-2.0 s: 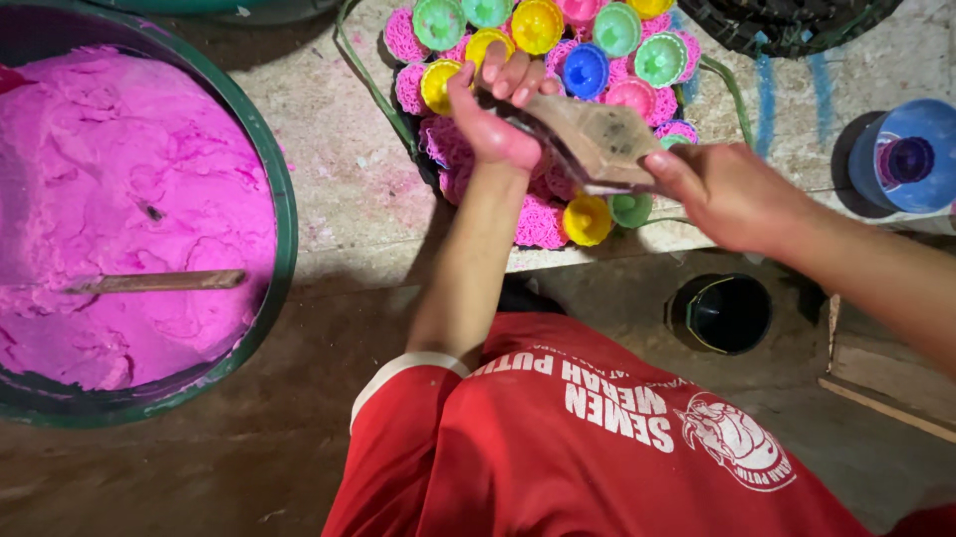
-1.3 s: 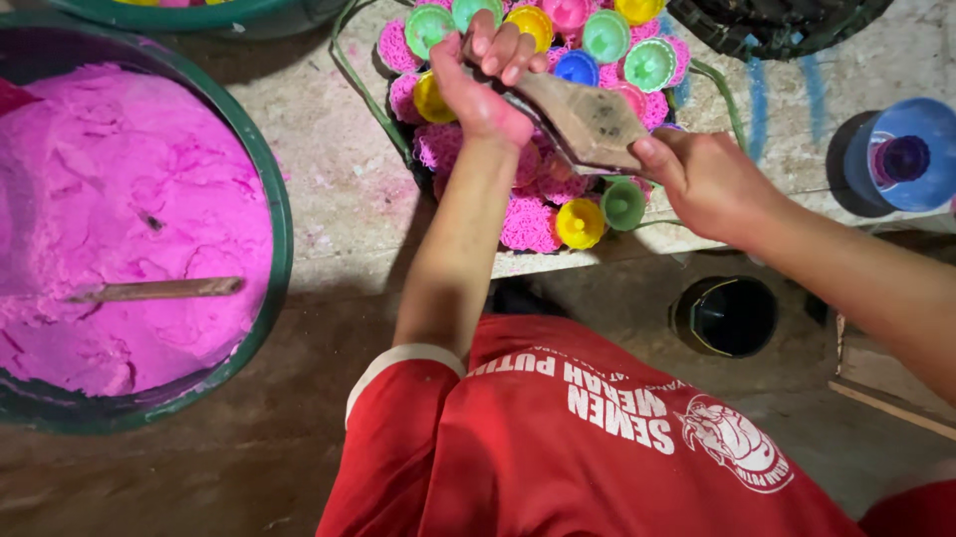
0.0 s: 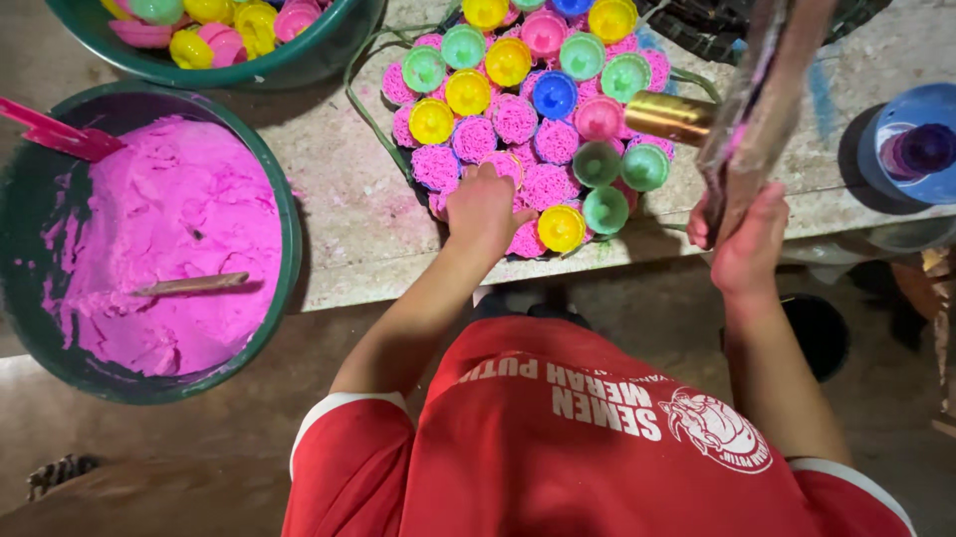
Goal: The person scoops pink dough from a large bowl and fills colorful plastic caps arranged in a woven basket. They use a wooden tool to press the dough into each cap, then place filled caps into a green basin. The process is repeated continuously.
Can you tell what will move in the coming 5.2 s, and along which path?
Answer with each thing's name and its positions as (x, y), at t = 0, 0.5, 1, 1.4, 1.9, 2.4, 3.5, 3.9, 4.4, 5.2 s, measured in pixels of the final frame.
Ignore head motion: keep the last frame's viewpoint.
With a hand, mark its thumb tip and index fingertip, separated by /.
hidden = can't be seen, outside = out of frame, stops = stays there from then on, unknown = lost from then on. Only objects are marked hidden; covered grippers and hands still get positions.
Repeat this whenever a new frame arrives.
wooden dough press with brass nozzle: (751, 122) (840, 152) (840, 158) (573, 404) outside (82, 436) outside outside outside outside
flat wooden spatula: (190, 285) (190, 285) (190, 285) (190, 285) (190, 285) (190, 285) (130, 274) (2, 233) outside (67, 285)
left hand: (533, 221)/(502, 195) (500, 191)/(502, 183) (529, 196)/(523, 191) (596, 419)/(598, 392) outside (105, 469)/(143, 411) outside outside outside outside
right hand: (786, 187)/(709, 205) (868, 223)/(775, 227) (878, 235)/(772, 231) (655, 449)/(666, 375) outside/(429, 528) (70, 315)/(31, 315) (93, 309)/(101, 277) outside outside (105, 302)/outside

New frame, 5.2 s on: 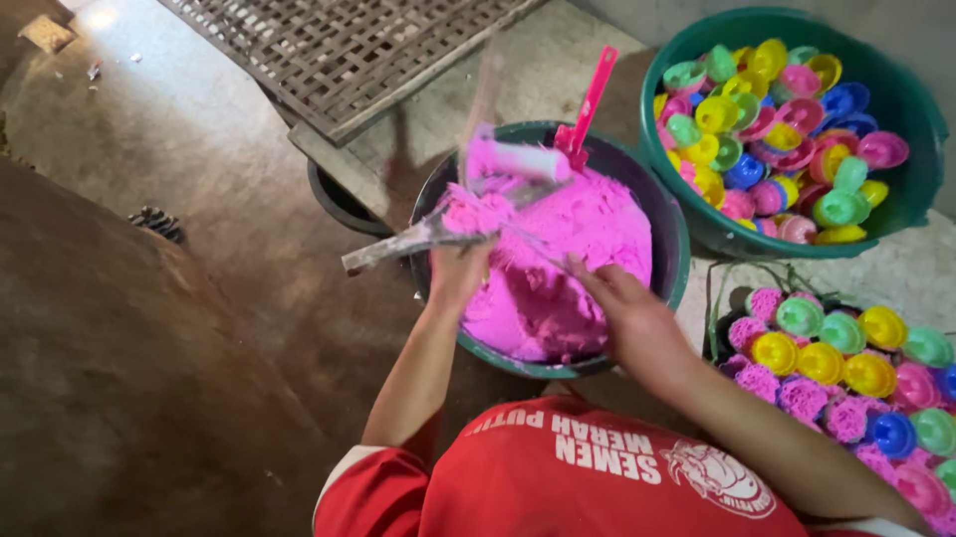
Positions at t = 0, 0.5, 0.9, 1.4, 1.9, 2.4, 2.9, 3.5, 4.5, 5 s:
wooden dough press with brass nozzle: (466, 206) (457, 195) (474, 190) (514, 208) (484, 241) (429, 197) (462, 190) (336, 194) (264, 327) (252, 332)
flat wooden spatula: (559, 261) (589, 279) (559, 276) (618, 234) (629, 265) (601, 235) (557, 244) (622, 210) (666, 229) (666, 229)
left hand: (496, 226)/(490, 206) (499, 202)/(472, 165) (501, 204)/(480, 156) (504, 214)/(493, 167) (508, 255)/(495, 199) (468, 213)/(438, 171) (486, 195)/(460, 171) (381, 228)/(374, 219) (312, 338)/(293, 326) (303, 348)/(282, 335)
right hand: (620, 319)/(575, 260) (617, 303)/(593, 265) (602, 314)/(581, 272) (647, 257)/(622, 230) (683, 294)/(651, 256) (641, 265)/(613, 235) (575, 272)/(563, 235) (627, 264)/(622, 225) (488, 308)/(487, 292) (458, 254)/(450, 242)

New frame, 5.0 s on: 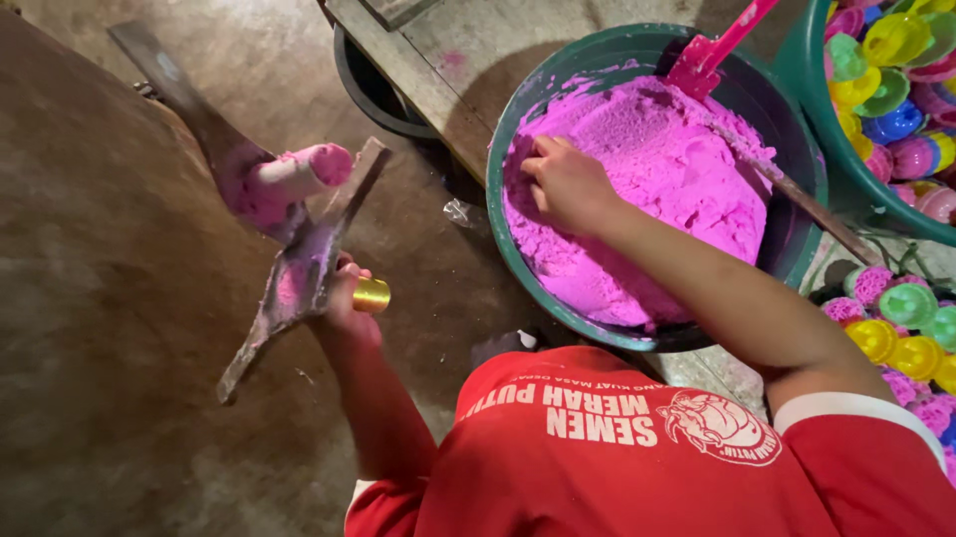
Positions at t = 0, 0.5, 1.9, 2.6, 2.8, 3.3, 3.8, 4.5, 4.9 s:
wooden dough press with brass nozzle: (299, 246) (306, 238) (340, 228) (334, 216) (341, 212) (377, 184) (421, 161) outside outside
left hand: (351, 270)/(329, 252) (360, 262)/(338, 247) (392, 251)/(381, 239) (386, 241)/(370, 222) (395, 237)/(374, 212) (423, 220)/(407, 200) (475, 220)/(477, 196) outside outside
right hand: (532, 188)/(524, 172) (518, 201)/(522, 184) (530, 201)/(522, 185) (516, 287)/(457, 257) (600, 151)/(583, 149) (641, 142)/(642, 134) (580, 283)/(555, 234) outside outside

